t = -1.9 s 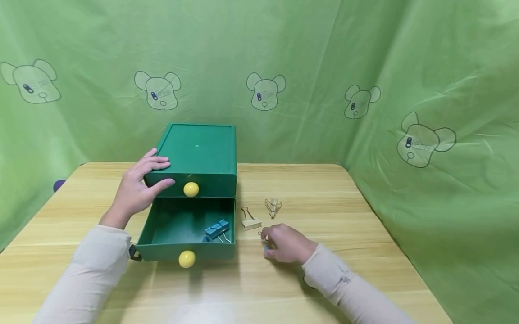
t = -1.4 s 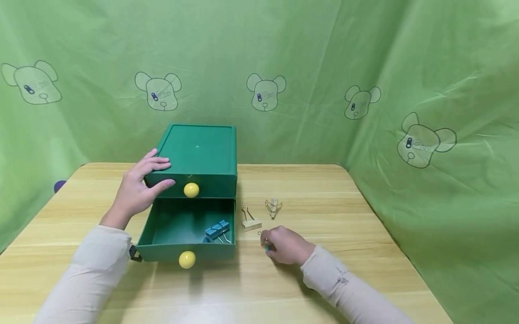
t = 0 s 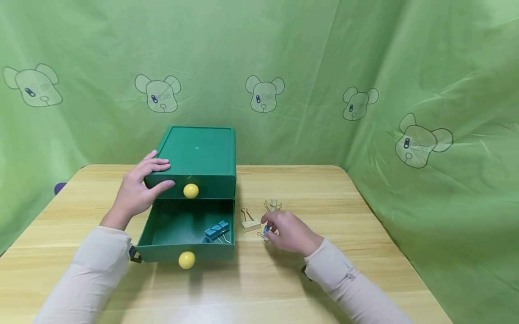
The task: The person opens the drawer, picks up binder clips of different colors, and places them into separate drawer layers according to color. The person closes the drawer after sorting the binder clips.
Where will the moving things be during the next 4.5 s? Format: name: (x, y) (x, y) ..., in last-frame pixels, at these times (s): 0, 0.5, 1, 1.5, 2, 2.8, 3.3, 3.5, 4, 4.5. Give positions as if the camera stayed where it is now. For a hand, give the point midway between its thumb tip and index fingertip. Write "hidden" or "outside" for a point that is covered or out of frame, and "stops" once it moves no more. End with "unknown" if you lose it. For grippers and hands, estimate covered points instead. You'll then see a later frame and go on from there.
small blue binder clip: (266, 229) (264, 222) (261, 217) (257, 212) (253, 207) (242, 203) (231, 203) (226, 204) (219, 205) (220, 207)
right hand: (276, 228) (274, 221) (270, 216) (266, 210) (263, 206) (252, 203) (241, 203) (235, 204) stops

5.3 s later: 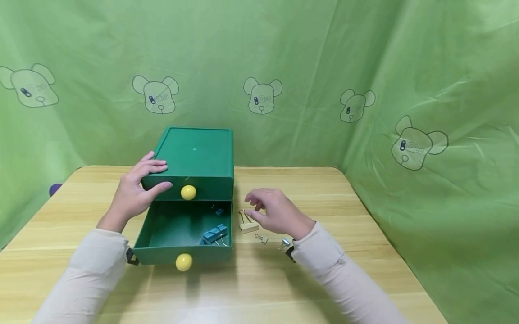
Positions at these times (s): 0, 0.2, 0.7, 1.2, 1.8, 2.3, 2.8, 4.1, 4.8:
small blue binder clip: (285, 242) (285, 242) (285, 242) (285, 242) (285, 242) (286, 241) (285, 240) (285, 233) (279, 227)
right hand: (259, 207) (264, 208) (276, 212) (285, 218) (293, 227) (296, 238) (297, 242) (295, 233) (289, 228)

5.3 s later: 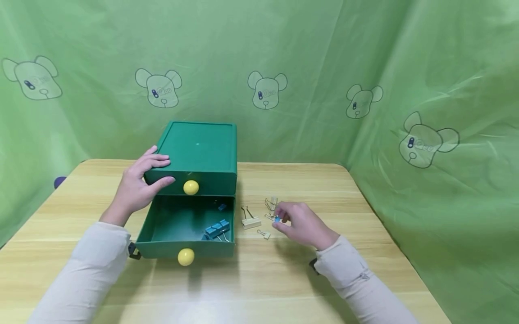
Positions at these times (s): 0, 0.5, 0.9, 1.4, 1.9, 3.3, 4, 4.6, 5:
small blue binder clip: (277, 220) (269, 218) (263, 215) (255, 213) (248, 212) (227, 211) (227, 216) (227, 216) hidden
green drawer with yellow knob: (188, 229) (188, 229) (188, 229) (188, 229) (188, 229) (188, 229) (188, 229) (189, 228) (192, 218)
left hand: (186, 171) (186, 171) (186, 171) (186, 170) (186, 170) (185, 170) (160, 205) (166, 212) (168, 204)
right hand: (286, 220) (279, 219) (273, 217) (266, 214) (258, 214) (237, 214) (249, 198) (246, 214) (246, 208)

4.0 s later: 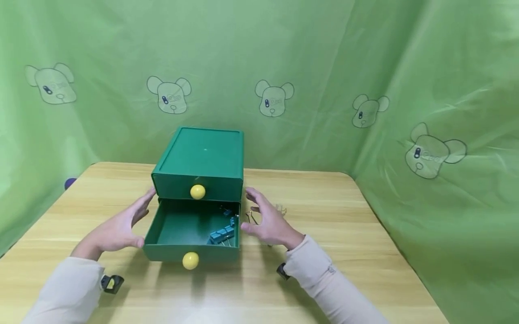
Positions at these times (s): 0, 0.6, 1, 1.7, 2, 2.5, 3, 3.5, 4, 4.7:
green drawer with yellow knob: (195, 232) (195, 232) (198, 222) (200, 210) stops
green drawer with yellow knob: hidden hidden hidden (202, 228) (202, 228) (202, 228) (201, 227) (200, 230) (199, 243) (198, 251)
left hand: (167, 208) (172, 215) (175, 207) (176, 204) (177, 204) (185, 173) (198, 173) stops
right hand: (255, 203) (251, 219) (251, 213) (251, 207) (251, 206) (249, 209) (215, 240) (209, 243) (206, 271) (205, 290)

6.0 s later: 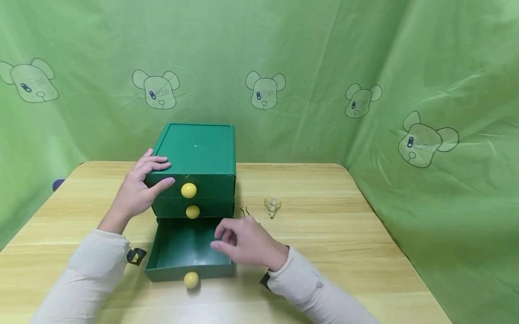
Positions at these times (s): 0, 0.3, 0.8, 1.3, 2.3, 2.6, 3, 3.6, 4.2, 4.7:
large pale yellow binder clip: (250, 223) (250, 223) (250, 223) (250, 223) (248, 223) (247, 223) (249, 222) (251, 214) stops
right hand: (228, 242) (239, 229) (251, 219) (258, 218) (258, 225) (259, 226) (259, 220) (260, 213) stops

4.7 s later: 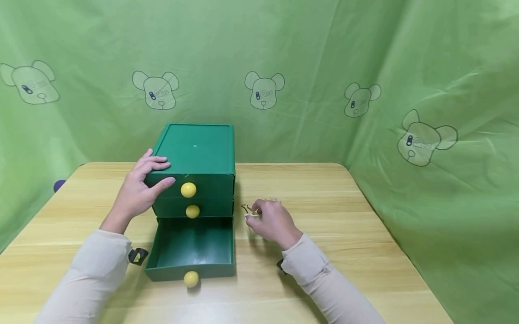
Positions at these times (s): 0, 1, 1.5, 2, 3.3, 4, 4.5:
large pale yellow binder clip: (252, 214) (248, 220) (244, 225) (237, 230) (218, 232) (218, 244) (219, 243)
right hand: (263, 213) (259, 219) (256, 223) (249, 229) (234, 233) (231, 236) (240, 229)

